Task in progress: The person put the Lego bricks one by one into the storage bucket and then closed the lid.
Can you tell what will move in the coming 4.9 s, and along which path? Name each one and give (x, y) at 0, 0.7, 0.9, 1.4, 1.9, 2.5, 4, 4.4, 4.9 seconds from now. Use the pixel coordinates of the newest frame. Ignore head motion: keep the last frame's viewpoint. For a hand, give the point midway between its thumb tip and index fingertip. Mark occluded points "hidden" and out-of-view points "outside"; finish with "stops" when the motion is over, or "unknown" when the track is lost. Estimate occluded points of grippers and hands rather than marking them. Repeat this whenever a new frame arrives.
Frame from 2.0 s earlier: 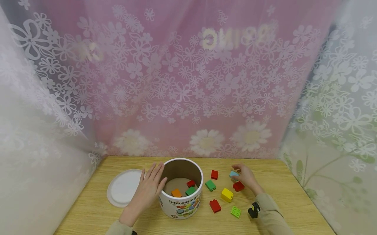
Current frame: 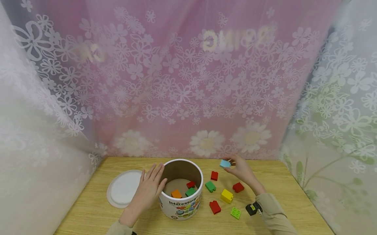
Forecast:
light blue Lego brick: (225, 164) (212, 159) (208, 159) (193, 162) (182, 168) (180, 175) (182, 183) stops
right hand: (227, 163) (214, 160) (209, 160) (195, 162) (185, 167) (182, 165) (229, 162) (238, 171) (239, 187)

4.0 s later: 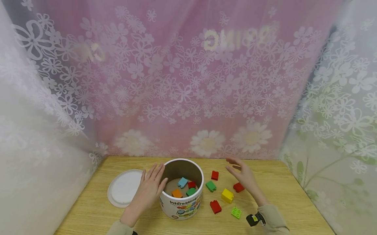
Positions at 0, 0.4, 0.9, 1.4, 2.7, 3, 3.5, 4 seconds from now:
red Lego brick: (239, 187) (239, 187) (239, 187) (240, 187) (233, 173) (227, 170) (215, 165) (200, 163)
right hand: (230, 162) (238, 171) (239, 187) (239, 187) (232, 172) (227, 169) (215, 165) (200, 163)

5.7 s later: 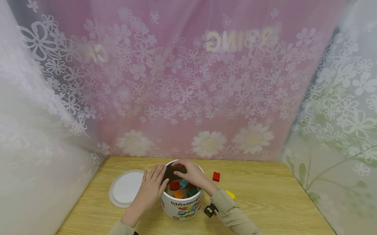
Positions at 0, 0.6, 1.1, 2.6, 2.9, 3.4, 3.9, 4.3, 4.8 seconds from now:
yellow Lego brick: (231, 195) (231, 195) (231, 195) (229, 195) (229, 195) (229, 189) (228, 182) (227, 177) (223, 169)
right hand: (177, 170) (187, 164) (206, 162) (229, 195) (231, 196) (230, 189) (230, 182) (229, 175) (225, 168)

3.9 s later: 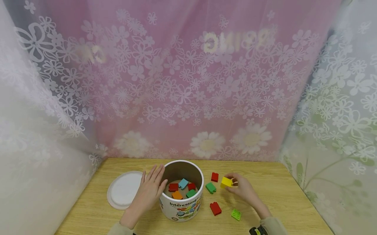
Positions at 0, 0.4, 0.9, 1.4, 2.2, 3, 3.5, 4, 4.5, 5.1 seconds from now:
yellow Lego brick: (227, 182) (225, 177) (221, 169) (210, 163) (189, 169) (183, 177) (185, 190) stops
right hand: (229, 182) (227, 176) (223, 169) (211, 163) (191, 169) (186, 177) (186, 174) (195, 166) (210, 166) (224, 178)

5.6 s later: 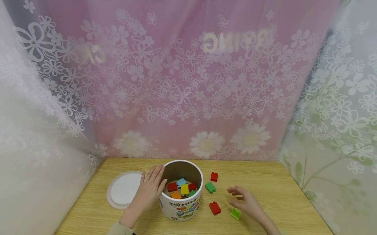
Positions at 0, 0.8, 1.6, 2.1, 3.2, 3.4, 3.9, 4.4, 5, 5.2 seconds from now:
lime green Lego brick: (236, 214) (235, 212) (231, 194) (227, 183) (198, 166) (193, 168) (184, 171) (181, 174) (168, 190) (168, 190)
right hand: (231, 194) (235, 212) (231, 195) (227, 182) (200, 166) (195, 167) (185, 172) (182, 174) (181, 170) (183, 168)

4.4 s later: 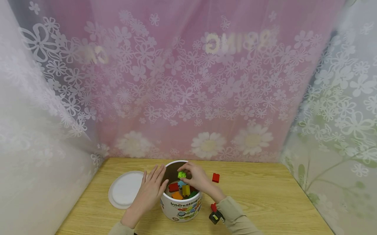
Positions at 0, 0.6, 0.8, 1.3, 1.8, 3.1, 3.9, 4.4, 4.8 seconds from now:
lime green Lego brick: (182, 175) (169, 191) stops
red Lego brick: (214, 207) (214, 207) (214, 207) (214, 207) (214, 207) (216, 210) (218, 195) (219, 186) (217, 180)
right hand: (183, 175) (183, 171) (184, 169) (195, 164) (209, 166) (217, 208) (218, 195) (219, 185) (218, 180)

